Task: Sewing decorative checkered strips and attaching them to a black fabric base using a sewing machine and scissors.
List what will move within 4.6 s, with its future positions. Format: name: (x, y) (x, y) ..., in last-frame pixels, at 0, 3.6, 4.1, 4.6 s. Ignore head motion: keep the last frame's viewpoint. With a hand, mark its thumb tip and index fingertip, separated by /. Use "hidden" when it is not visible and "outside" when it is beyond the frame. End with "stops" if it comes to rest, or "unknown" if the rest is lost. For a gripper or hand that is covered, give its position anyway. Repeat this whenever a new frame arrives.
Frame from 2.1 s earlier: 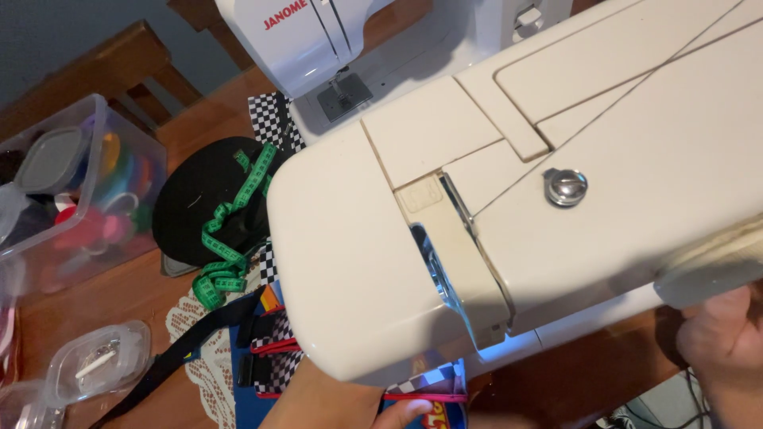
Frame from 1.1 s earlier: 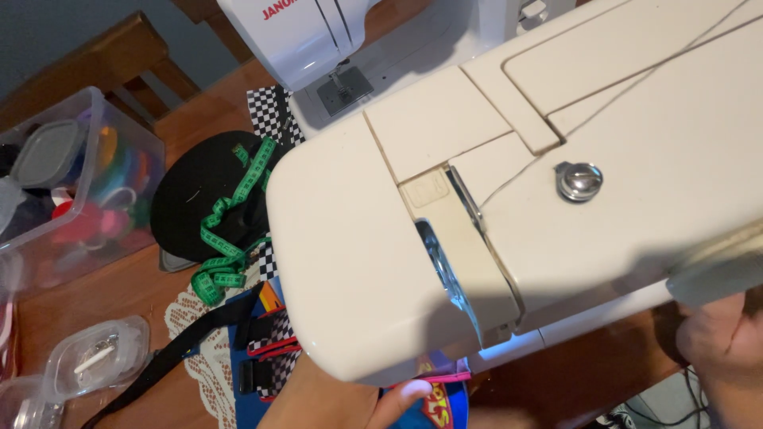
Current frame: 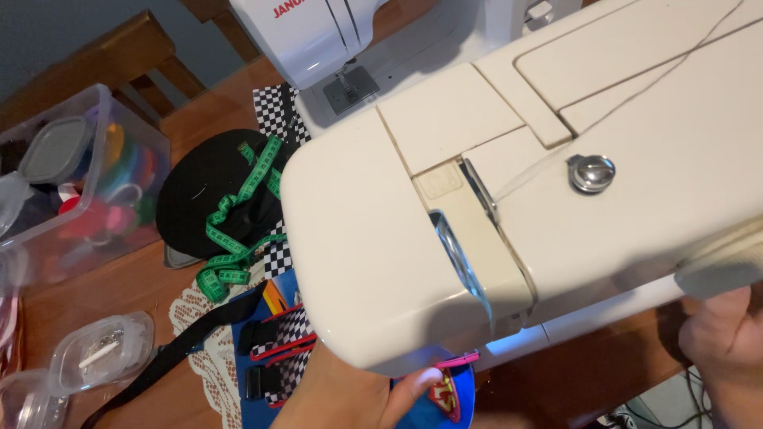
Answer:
right hand: (734, 268)/(714, 257) (716, 274)/(708, 232) (716, 271)/(711, 235) (717, 272)/(720, 224)

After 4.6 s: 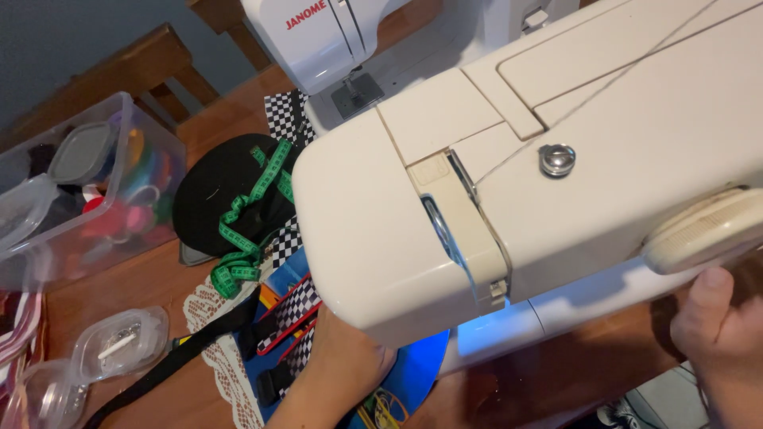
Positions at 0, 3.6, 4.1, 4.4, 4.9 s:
blue backpack panel with checkered straps: hidden (386, 425) outside outside outside

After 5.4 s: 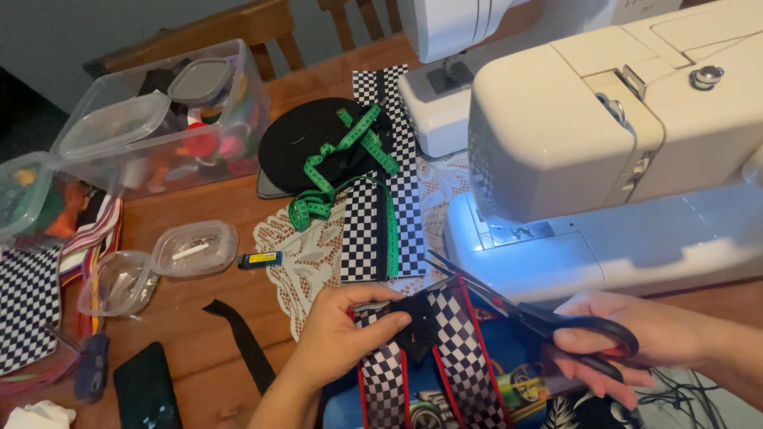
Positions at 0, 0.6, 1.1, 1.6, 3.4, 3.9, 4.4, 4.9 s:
blue backpack panel with checkered straps: (435, 367) (432, 398) (439, 392) (469, 410) (431, 396) (368, 387) (361, 369) (359, 370)
black and red scissors: (525, 313) (502, 281) (522, 275) (515, 284) (515, 273) (356, 228) (351, 225) (292, 247)
left hand: (407, 316)/(406, 301) (411, 380)/(423, 311) (357, 327)/(360, 326) (365, 361)/(375, 350) unknown
right hand: (556, 336)/(573, 372) (467, 326)/(480, 309) (492, 315)/(501, 302) (550, 335)/(548, 335) (462, 324)/(467, 296) (357, 275)/(373, 254) (387, 220)/(392, 214) (318, 286)/(322, 276)

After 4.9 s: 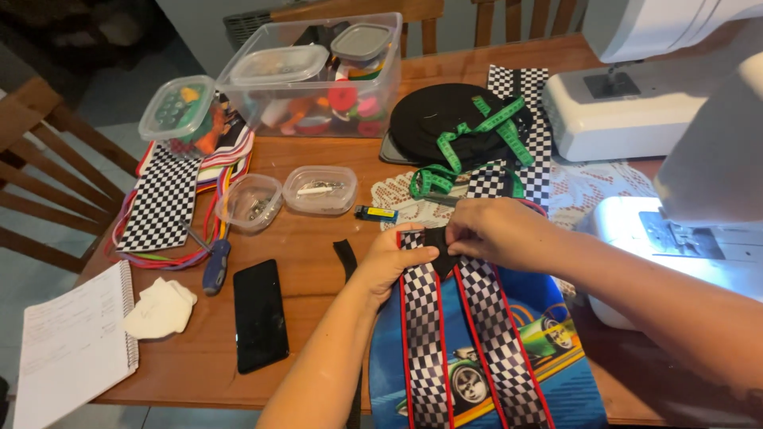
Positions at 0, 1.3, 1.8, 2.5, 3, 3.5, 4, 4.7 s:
blue backpack panel with checkered straps: (475, 340) (470, 329) (474, 324) (493, 334) (510, 331) (562, 364) (573, 372) (571, 413)
black and red scissors: (459, 203) (459, 203) (484, 201) (596, 178) outside outside hidden hidden
left hand: (448, 259)/(437, 235) (435, 251)/(424, 232) (439, 254)/(433, 222) (454, 251)/(449, 217) (468, 253)/(457, 222) (489, 355)/(495, 308) (499, 324)/(501, 313) (541, 373)/(540, 319)
right hand: (451, 250)/(457, 242) (522, 199)/(521, 196) (522, 229)/(529, 217) (505, 245)/(525, 226) (538, 223)/(548, 192) (600, 277)/(605, 268) (630, 286)/(641, 277) (742, 423)/(714, 373)

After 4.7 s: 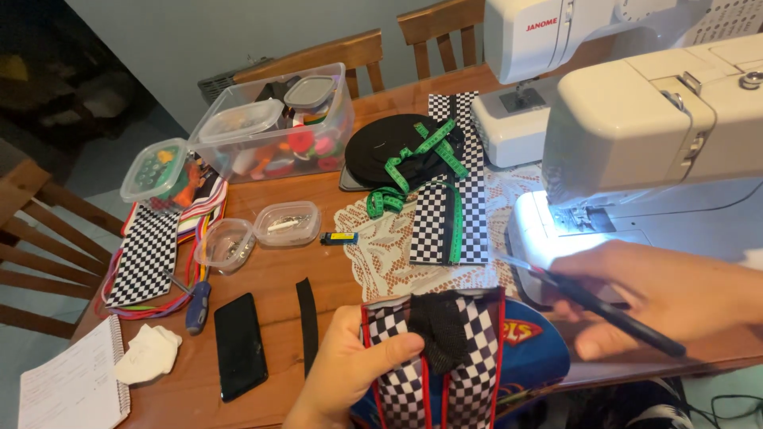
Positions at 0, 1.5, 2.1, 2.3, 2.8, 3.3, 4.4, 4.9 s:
blue backpack panel with checkered straps: (453, 363) outside (392, 394) (407, 391) (420, 396) (427, 409) (444, 418) (456, 419)
black and red scissors: (572, 292) (399, 248) (497, 303) (498, 318) (503, 319) (513, 331) (498, 350) (499, 357)
left hand: (424, 334)/(432, 296) (262, 427)/(261, 392) (324, 367)/(313, 335) (342, 361)/(333, 334) (360, 368)/(351, 356) (378, 384)/(370, 367) (408, 404)/(403, 382) (416, 408)/(406, 384)
right hand: (575, 348)/(578, 319) (361, 359)/(369, 300) (510, 358)/(492, 337) (524, 386)/(526, 347) (529, 382)/(550, 340) (544, 400)/(552, 347) (529, 408)/(546, 347) (534, 422)/(539, 351)

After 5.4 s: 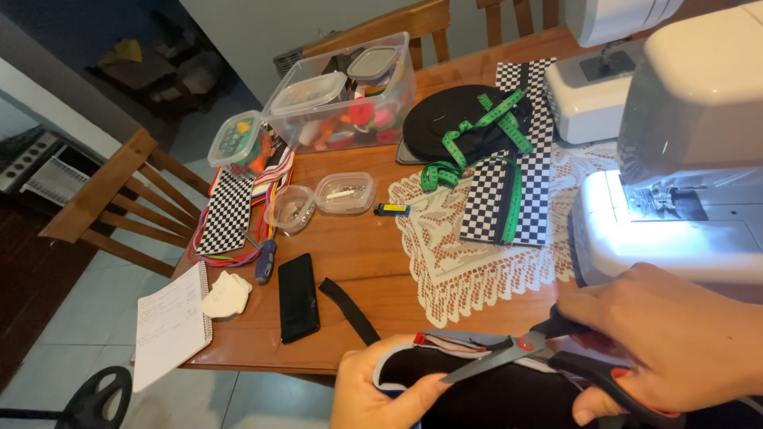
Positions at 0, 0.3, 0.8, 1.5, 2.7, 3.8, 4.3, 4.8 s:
blue backpack panel with checkered straps: (489, 391) (480, 391) (489, 394) (491, 403) (490, 411) outside outside hidden
black and red scissors: (534, 346) (534, 344) (536, 347) (534, 365) (518, 377) outside (456, 221) (453, 213)
left hand: (452, 375)/(455, 350) (445, 375)/(441, 352) (455, 380)/(461, 351) (466, 385)/(463, 366) (475, 403)/(472, 377) outside outside unknown
right hand: (569, 423)/(588, 341) (564, 405)/(591, 348) (565, 405)/(589, 348) (564, 428)/(595, 374) outside/(591, 390) outside/(461, 426) (495, 224)/(493, 213) (478, 357)/(485, 275)

